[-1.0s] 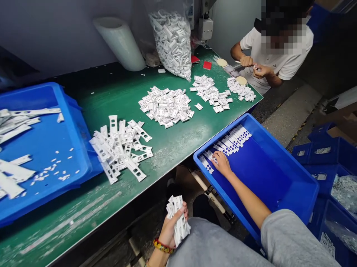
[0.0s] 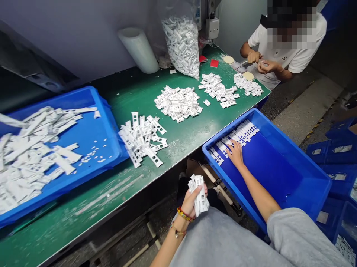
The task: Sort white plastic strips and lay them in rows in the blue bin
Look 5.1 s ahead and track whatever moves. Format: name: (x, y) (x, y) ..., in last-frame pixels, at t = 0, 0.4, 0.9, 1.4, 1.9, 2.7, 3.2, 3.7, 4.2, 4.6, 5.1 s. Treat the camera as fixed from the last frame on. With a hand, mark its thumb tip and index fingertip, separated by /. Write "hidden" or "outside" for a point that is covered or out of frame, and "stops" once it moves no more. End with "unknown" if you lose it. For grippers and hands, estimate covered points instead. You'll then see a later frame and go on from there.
bunch of white plastic strips: (199, 194) (208, 193) (203, 194) (208, 190) (214, 186) (209, 185) (218, 187) (216, 193) (214, 190) (216, 187) (228, 194)
white plastic strip with holes: hidden (216, 191) (229, 172) (226, 174) (229, 175) stops
white plastic strip with holes: hidden hidden hidden hidden (244, 163) (229, 172) stops
white plastic strip with holes: hidden hidden hidden hidden hidden hidden (228, 179) (240, 163) (234, 167) stops
white plastic strip with holes: hidden hidden hidden hidden hidden hidden hidden hidden (221, 193) (227, 191) (243, 167)
left hand: (203, 188)/(204, 185) (213, 188)/(211, 182) (209, 186)/(208, 184) unknown
right hand: (228, 149)/(226, 147) (214, 198)/(214, 193) (233, 175)/(230, 171) (228, 174)/(227, 176) (247, 158)/(245, 158) (232, 176)/(231, 175) (227, 180)/(226, 179) (238, 164)/(235, 160) (233, 169)/(232, 168) (225, 191)/(225, 191) (242, 169)/(243, 165)

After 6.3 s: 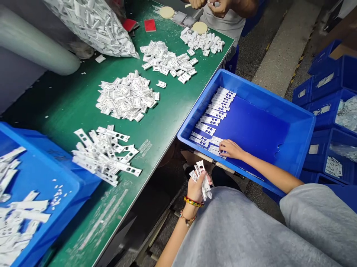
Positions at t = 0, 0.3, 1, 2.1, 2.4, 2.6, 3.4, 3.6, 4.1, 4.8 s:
bunch of white plastic strips: (202, 180) (203, 178) (206, 183) (220, 179) (213, 182) (213, 182) (210, 181) (210, 183) (212, 178) hidden
white plastic strip with holes: hidden (205, 170) (235, 136) (223, 134) stops
white plastic strip with holes: hidden hidden hidden (231, 169) (251, 135) (232, 128) (226, 129) stops
white plastic strip with holes: hidden hidden hidden hidden hidden hidden hidden hidden (218, 180) (223, 154)
left hand: (207, 171)/(206, 171) (209, 171)/(206, 168) (212, 171)/(213, 172) (231, 176)/(233, 177) (220, 167)/(222, 169) (216, 169)/(215, 169) (212, 171)/(212, 168) (212, 170)/(214, 168) (209, 169)/(211, 168) (211, 165)/(211, 162)
right hand: (219, 153)/(220, 151) (218, 151)/(219, 151) (240, 135)/(239, 133) (228, 174)/(229, 175) (247, 133)/(243, 134) (226, 126)/(229, 127) (232, 133)/(230, 131) (227, 136)/(227, 133) (222, 149)/(222, 147) (231, 150)/(230, 149)

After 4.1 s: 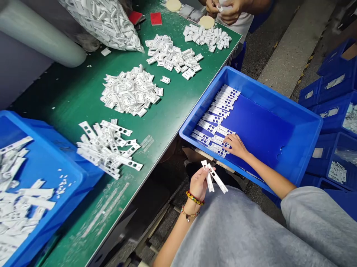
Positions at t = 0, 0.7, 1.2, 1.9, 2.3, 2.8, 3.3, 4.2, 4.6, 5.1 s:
white plastic strip with holes: (218, 179) (224, 153) (220, 119) (211, 119) (211, 119) hidden hidden hidden hidden hidden
white plastic strip with holes: (208, 177) (212, 171) (208, 176) (210, 167) (240, 124) (228, 120) hidden hidden hidden hidden
left hand: (209, 168)/(211, 166) (212, 164)/(212, 161) (208, 169)/(208, 166) (207, 165)/(207, 164) (226, 177)/(219, 163) (159, 188)/(157, 185) (133, 162)/(101, 169) (121, 174)/(118, 171) (122, 181)/(116, 172) (122, 180)/(118, 172)
right hand: (223, 147)/(223, 145) (232, 149)/(231, 148) (227, 125)/(222, 122) (217, 173)/(216, 165) (237, 124)/(234, 120) (221, 121)/(219, 114) (111, 139)/(110, 125) (101, 137)/(103, 130) (79, 150)/(82, 143) (80, 155)/(91, 148)

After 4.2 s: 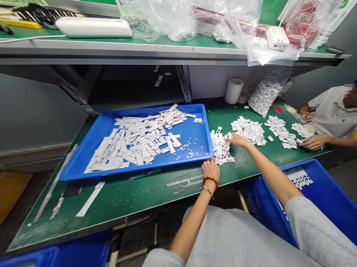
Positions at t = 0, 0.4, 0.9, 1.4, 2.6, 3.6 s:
bunch of white plastic strips: (221, 147) (222, 148) (221, 149) (221, 148) (220, 144) (236, 163)
right hand: (226, 140)/(228, 137) (216, 138)/(219, 136) (214, 141)/(220, 141) (216, 140)/(218, 138) (218, 127)/(220, 131) (226, 168)/(229, 167)

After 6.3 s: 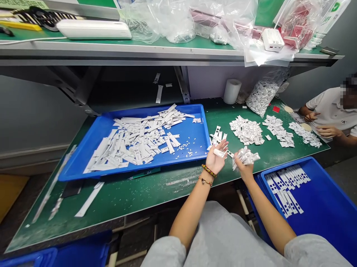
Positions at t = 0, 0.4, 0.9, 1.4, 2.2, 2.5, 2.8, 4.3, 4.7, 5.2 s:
bunch of white plastic strips: (246, 157) (246, 168) (262, 156) (246, 159) (240, 150) (235, 147) (239, 151) (235, 161) (237, 162) (285, 204)
left hand: (215, 143)/(227, 140) (241, 154)/(250, 158) (241, 154)/(240, 158) unknown
right hand: (233, 156)/(235, 152) (235, 166)/(241, 160) (255, 152)/(264, 152) (242, 159)/(248, 155) (238, 145)/(239, 144) (231, 145)/(230, 141) (231, 149)/(235, 145) (232, 162)/(235, 155) (236, 178)/(246, 156) (288, 218)/(290, 207)

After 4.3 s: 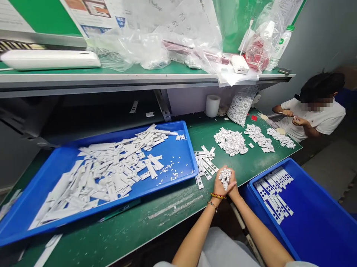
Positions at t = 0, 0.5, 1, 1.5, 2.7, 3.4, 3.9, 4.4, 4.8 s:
bunch of white plastic strips: (225, 177) (227, 178) (278, 214) (286, 217) (291, 213) (290, 210) stops
white plastic strip with holes: hidden hidden (302, 227) hidden (306, 194) (306, 194) (306, 194) hidden hidden
white plastic strip with holes: hidden hidden hidden hidden (300, 217) (308, 208) (290, 194) (288, 196) (287, 196)
left hand: (236, 183)/(228, 169) (234, 180)/(230, 174) (289, 214)/(280, 206) (293, 211)/(286, 211) (299, 209)/(289, 205) (299, 207)/(290, 203) (298, 207)/(289, 204) (297, 207)/(289, 203) (294, 204)/(288, 202)
right hand: (223, 178)/(225, 169) (228, 195)/(234, 169) (283, 228)/(283, 216) unknown

